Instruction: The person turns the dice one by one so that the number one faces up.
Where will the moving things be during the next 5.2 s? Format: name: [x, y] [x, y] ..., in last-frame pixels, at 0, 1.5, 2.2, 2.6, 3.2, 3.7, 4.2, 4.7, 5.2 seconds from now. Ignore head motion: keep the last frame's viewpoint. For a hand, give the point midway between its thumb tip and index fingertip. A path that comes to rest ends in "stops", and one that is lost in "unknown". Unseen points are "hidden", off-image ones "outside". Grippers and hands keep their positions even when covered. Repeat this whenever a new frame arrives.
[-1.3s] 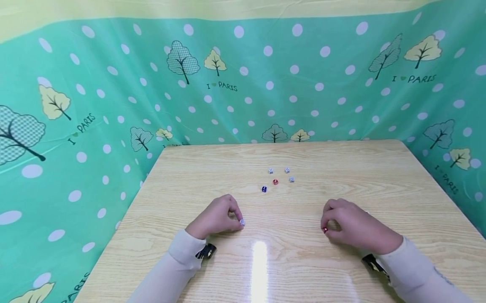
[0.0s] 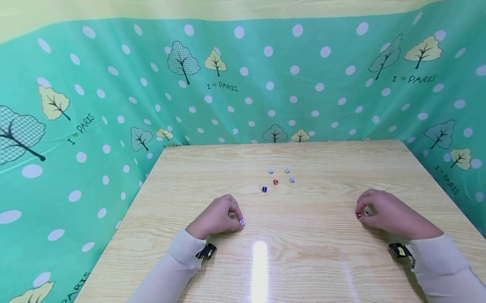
right hand: [358, 221] [363, 220] [361, 219] [362, 219] [353, 215] [329, 198] [351, 199] [362, 219] [362, 219]

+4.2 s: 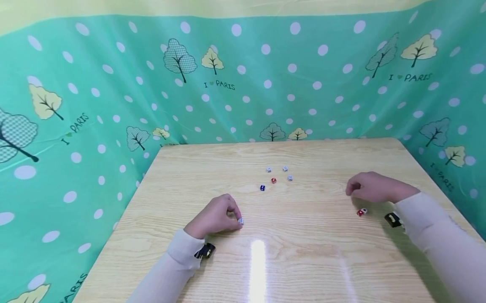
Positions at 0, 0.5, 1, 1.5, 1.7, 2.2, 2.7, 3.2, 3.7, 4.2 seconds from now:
white die: [290, 178] [290, 178] [290, 178] [290, 178] [290, 178] [290, 178] [289, 178] [295, 188] [302, 215] [305, 231]
right hand: [349, 197] [359, 217] [359, 217] [356, 202] [340, 187] [297, 180] [287, 182] [294, 193] [299, 220] [304, 235]

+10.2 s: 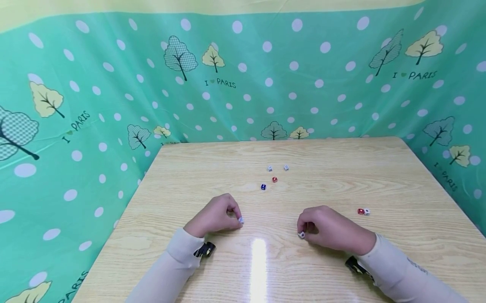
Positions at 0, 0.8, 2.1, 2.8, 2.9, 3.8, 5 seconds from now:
white die: [302, 235] [303, 237] [309, 226] [342, 209] [344, 208] [357, 209] [359, 211]
right hand: [300, 238] [300, 242] [307, 231] [341, 213] [343, 212] [355, 214] [363, 216]

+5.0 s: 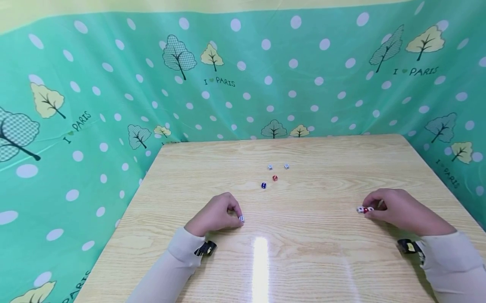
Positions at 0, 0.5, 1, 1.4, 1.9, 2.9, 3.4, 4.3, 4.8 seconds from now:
right hand: [363, 214] [362, 213] [360, 213] [357, 212] [354, 211] [362, 206] [347, 190] [282, 187] [272, 182]

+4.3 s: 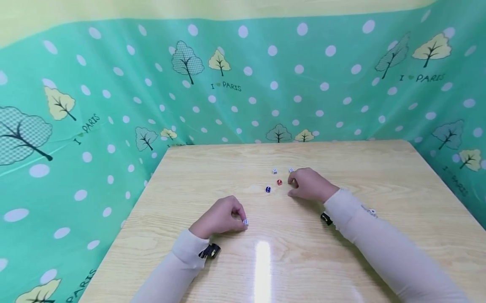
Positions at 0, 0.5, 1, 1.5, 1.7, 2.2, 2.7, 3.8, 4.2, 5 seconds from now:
red die: [279, 182] [279, 182] [282, 187] [300, 216] [305, 227] [304, 236] stops
right hand: [287, 190] [276, 186] [282, 191] [301, 222] [306, 232] [305, 242] [300, 243] stops

